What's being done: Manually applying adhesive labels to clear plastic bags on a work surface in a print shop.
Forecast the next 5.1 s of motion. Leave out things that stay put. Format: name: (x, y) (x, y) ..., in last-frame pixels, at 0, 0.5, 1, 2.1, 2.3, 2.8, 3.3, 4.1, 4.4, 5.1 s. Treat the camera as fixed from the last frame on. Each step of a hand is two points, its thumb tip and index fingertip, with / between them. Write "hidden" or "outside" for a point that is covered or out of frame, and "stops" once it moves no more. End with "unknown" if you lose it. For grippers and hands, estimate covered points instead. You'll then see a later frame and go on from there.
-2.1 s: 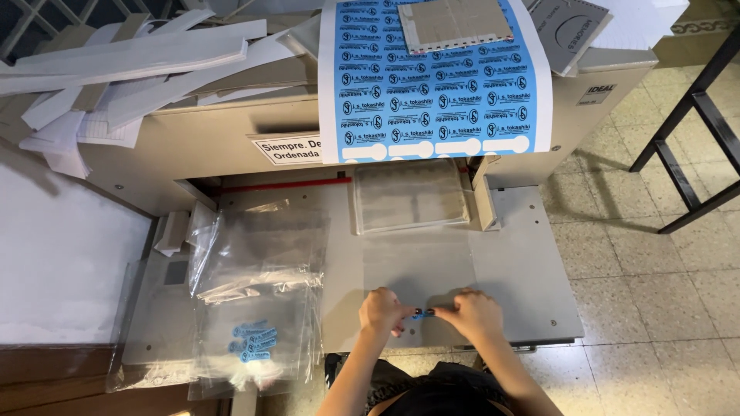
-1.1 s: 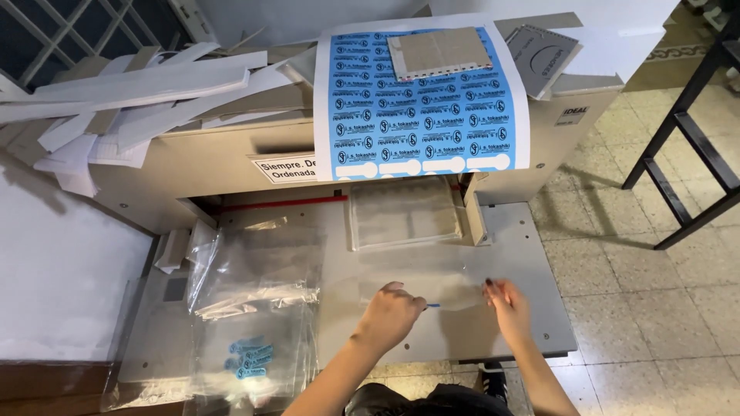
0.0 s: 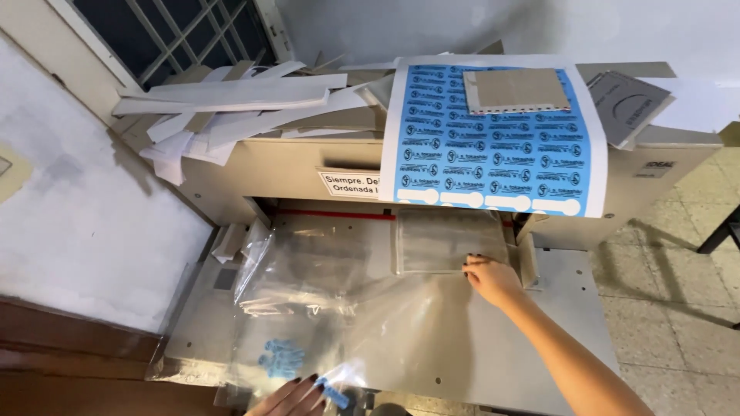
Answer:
clear plastic bag with blue label: (370, 335) (295, 333) (296, 304) stops
clear plastic bag: hidden (446, 242) (446, 241) (441, 312) (441, 322) (446, 326) (450, 334) stops
left hand: (317, 409)/(324, 392) (244, 389)/(254, 367) (267, 369)/(258, 348) (408, 330)/(434, 307) (418, 342)/(428, 344) (434, 365)/(431, 340) (430, 382)/(431, 376) (451, 317)/(451, 292) (447, 333)/(444, 301) (441, 198)/(428, 208)
right hand: (470, 273)/(463, 270) (475, 265)/(493, 256) (484, 266)/(490, 255) (492, 320)/(488, 317) (497, 335)/(494, 334) (494, 361)/(491, 357) (497, 392)/(496, 389) (521, 410)/(501, 385) outside/(503, 387) (515, 209)/(502, 204)

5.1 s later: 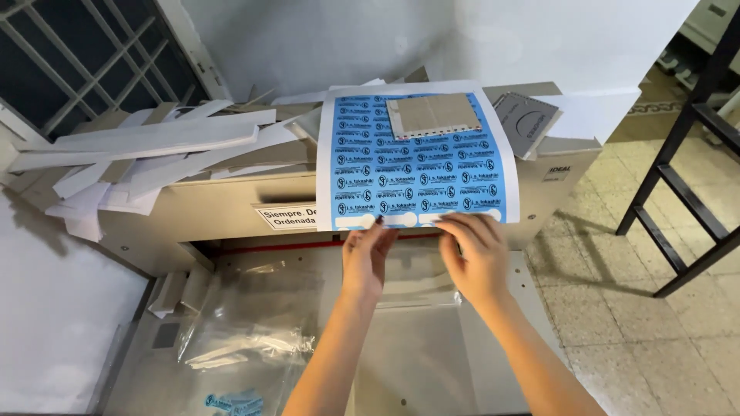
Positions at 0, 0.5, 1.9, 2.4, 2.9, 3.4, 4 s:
blue adhesive label: (355, 207) hidden (440, 293) (425, 295) (420, 354) (415, 377) (411, 384)
left hand: (380, 222)/(370, 234) (351, 231)/(346, 216) (417, 295)/(427, 306) (404, 310)/(408, 308) (413, 347)/(416, 337) (406, 377)/(395, 359) (399, 382)/(391, 370)
right hand: (447, 226)/(434, 224) (349, 212)/(345, 214) (443, 275)/(440, 272) (446, 318)/(436, 297) (424, 365)/(413, 352) (429, 375)/(429, 366) (421, 381)/(425, 375)

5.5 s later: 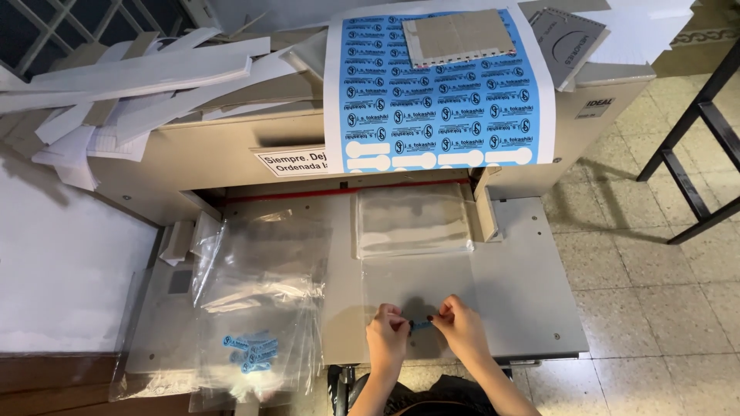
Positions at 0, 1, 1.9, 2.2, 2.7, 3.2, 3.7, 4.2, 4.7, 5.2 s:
clear plastic bag: hidden hidden hidden (415, 226) (415, 226) (415, 226) (415, 222) (417, 223) (417, 224) (417, 245)
left hand: (401, 324)/(401, 314) (405, 320)/(399, 310) (438, 369)/(427, 323) (440, 361)/(429, 323) (394, 262)/(388, 247) (390, 263)/(391, 260) (389, 261)/(390, 262) (391, 264)/(392, 265) (391, 268)/(393, 267) (392, 247)/(393, 216)
right hand: (432, 319)/(441, 318) (431, 321)/(439, 319) (448, 311)/(452, 313) (433, 254)/(445, 226) (435, 254)/(435, 237) (447, 255)/(457, 235) (472, 247)/(472, 235) (473, 246)/(476, 238) (462, 245)/(463, 242) (474, 265)/(467, 251)

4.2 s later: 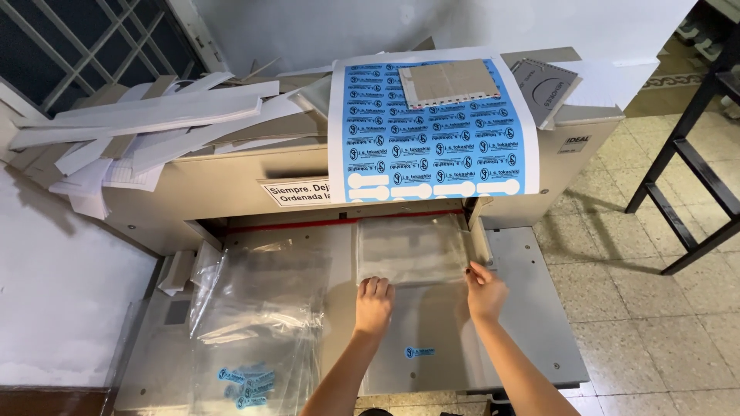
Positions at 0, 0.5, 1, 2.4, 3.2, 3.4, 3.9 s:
clear plastic bag: (413, 250) (413, 250) (413, 269) (417, 326) stops
left hand: (389, 289)/(389, 290) (389, 294)/(390, 292) (390, 273)/(390, 241) (412, 376)/(417, 380) (419, 384)/(408, 341) (407, 328)/(396, 296) (393, 310)/(394, 294)
right hand: (468, 272)/(470, 264) (457, 272)/(458, 269) (469, 290)/(462, 276) (478, 346)/(468, 338) (461, 366)/(456, 359) (460, 362)/(451, 351) (428, 366)/(425, 361)

